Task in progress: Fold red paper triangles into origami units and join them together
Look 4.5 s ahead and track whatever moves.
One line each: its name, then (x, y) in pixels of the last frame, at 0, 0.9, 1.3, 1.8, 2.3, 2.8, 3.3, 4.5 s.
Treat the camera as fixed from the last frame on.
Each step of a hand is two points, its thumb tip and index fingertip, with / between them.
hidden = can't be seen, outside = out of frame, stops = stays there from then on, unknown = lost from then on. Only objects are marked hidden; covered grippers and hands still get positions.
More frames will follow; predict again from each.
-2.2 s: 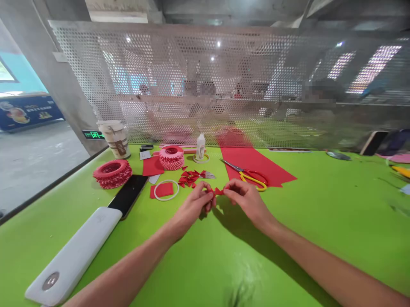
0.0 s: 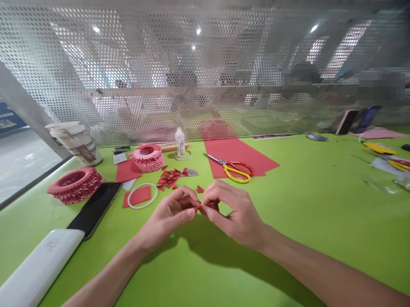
strip of joined red origami units: (194, 209) (193, 209) (193, 207) (193, 207) (197, 205) (195, 202) (175, 196) (187, 199)
folded red paper triangle: (200, 189) (200, 189) (200, 189) (200, 189) (200, 189) (200, 189) hidden (202, 198)
left hand: (197, 210)/(196, 204) (199, 211)/(197, 204) (198, 209)/(195, 199) (198, 211)/(194, 199) (198, 205)/(195, 198) (201, 203)/(197, 199) (183, 186)/(180, 187) (183, 192)/(193, 202)
right hand: (206, 206)/(205, 212) (205, 208)/(204, 216) (205, 208)/(206, 219) (203, 209)/(202, 216) (201, 204)/(199, 205) (202, 204)/(199, 206) (201, 196)/(199, 195) (201, 199)/(200, 200)

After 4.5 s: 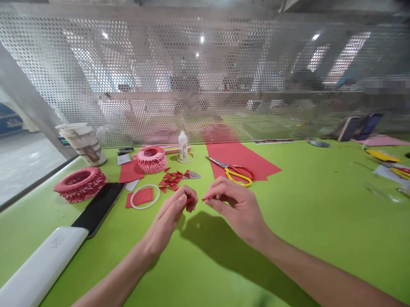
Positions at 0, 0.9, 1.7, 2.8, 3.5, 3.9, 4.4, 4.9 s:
strip of joined red origami units: (190, 200) (197, 208) (199, 209) (200, 211) (199, 210) (199, 210) (199, 209) (201, 206)
folded red paper triangle: (205, 200) (207, 208) (206, 208) hidden hidden hidden hidden hidden
left hand: (187, 193)/(196, 204) (197, 204)/(201, 213) (199, 205)/(203, 214) (199, 202)/(204, 215) (199, 200)/(202, 215) (199, 200)/(202, 216) (201, 202)/(203, 213) (201, 202)/(203, 212)
right hand: (204, 201)/(203, 202) (209, 207)/(206, 214) (210, 206)/(206, 212) (211, 208)/(205, 215) (210, 205)/(203, 212) stops

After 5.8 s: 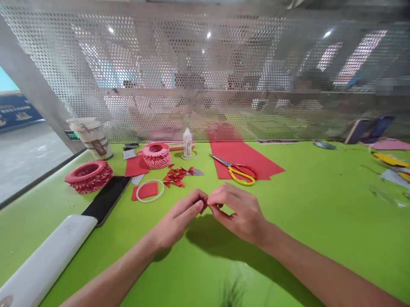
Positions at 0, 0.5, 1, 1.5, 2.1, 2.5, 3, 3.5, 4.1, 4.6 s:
strip of joined red origami units: (204, 206) (203, 206) (204, 204) (203, 202) (200, 202) (201, 201) (203, 201) (203, 202) (200, 202) (200, 217)
left hand: (205, 200)/(206, 211) (205, 197)/(205, 211) (205, 199)/(206, 209) (205, 197)/(204, 209) (204, 208)/(205, 192) (203, 203)/(203, 200) (203, 204)/(203, 199) (203, 206)/(204, 202) (200, 203)/(207, 203) (207, 228)/(209, 218)
right hand: (212, 203)/(208, 209) (210, 202)/(207, 206) (210, 201)/(205, 206) (209, 198)/(206, 203) (206, 195)/(209, 197) (204, 197)/(210, 202) (207, 197)/(211, 203) (206, 201)/(209, 207) (215, 191)/(214, 190) (208, 219)/(209, 215)

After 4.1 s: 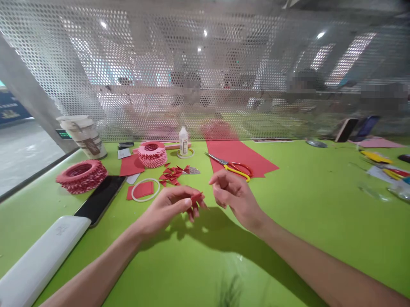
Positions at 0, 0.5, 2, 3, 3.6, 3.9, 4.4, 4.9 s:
strip of joined red origami units: (196, 200) (196, 215) (195, 210) (178, 185) (178, 187) (178, 188) (180, 187) (191, 196)
folded red paper triangle: hidden hidden hidden hidden (197, 195) (191, 207) (198, 200) (207, 191)
left hand: (195, 201)/(202, 201) (203, 225)/(204, 216) (195, 208)/(201, 215) (187, 183)/(184, 191) (180, 179)/(184, 189) (179, 178)/(186, 191) (177, 179)/(185, 190) (187, 189)/(194, 203)
right hand: (211, 188)/(209, 187) (203, 216)/(205, 213) (201, 211)/(204, 212) (188, 172)/(189, 174) (197, 197)/(201, 194) (192, 206)/(190, 210) (194, 201)/(190, 201) (207, 192)/(207, 192)

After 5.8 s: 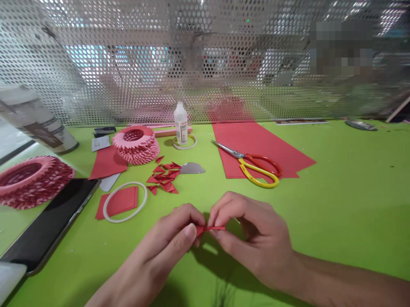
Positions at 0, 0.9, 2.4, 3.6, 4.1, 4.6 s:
strip of joined red origami units: (200, 230) (203, 232) (196, 221) (192, 242) (191, 238) (182, 238)
folded red paper triangle: hidden hidden hidden (214, 256) (216, 252) (219, 237)
left hand: (198, 224)/(203, 242) (203, 223)/(203, 244) (194, 211)/(191, 234) (210, 255)/(206, 258) (208, 246)/(207, 257) (192, 238)/(194, 247)
right hand: (213, 227)/(215, 235) (209, 225)/(217, 230) (212, 195)/(207, 199) (213, 238)/(219, 249) (215, 242)/(207, 246) (218, 240)/(216, 248)

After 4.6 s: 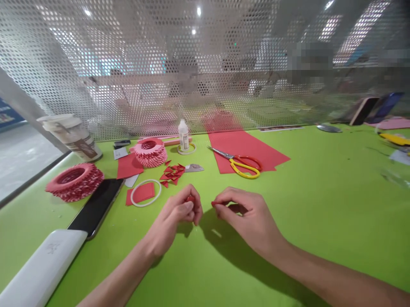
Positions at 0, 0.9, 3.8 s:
strip of joined red origami units: (191, 203) (210, 217) (212, 215)
folded red paper triangle: (214, 204) (227, 216) hidden
left hand: (197, 200)/(198, 210) (208, 212)/(211, 221) (216, 211)/(211, 223)
right hand: (214, 206)/(212, 211) (223, 216)/(219, 222) (313, 180)/(312, 182)

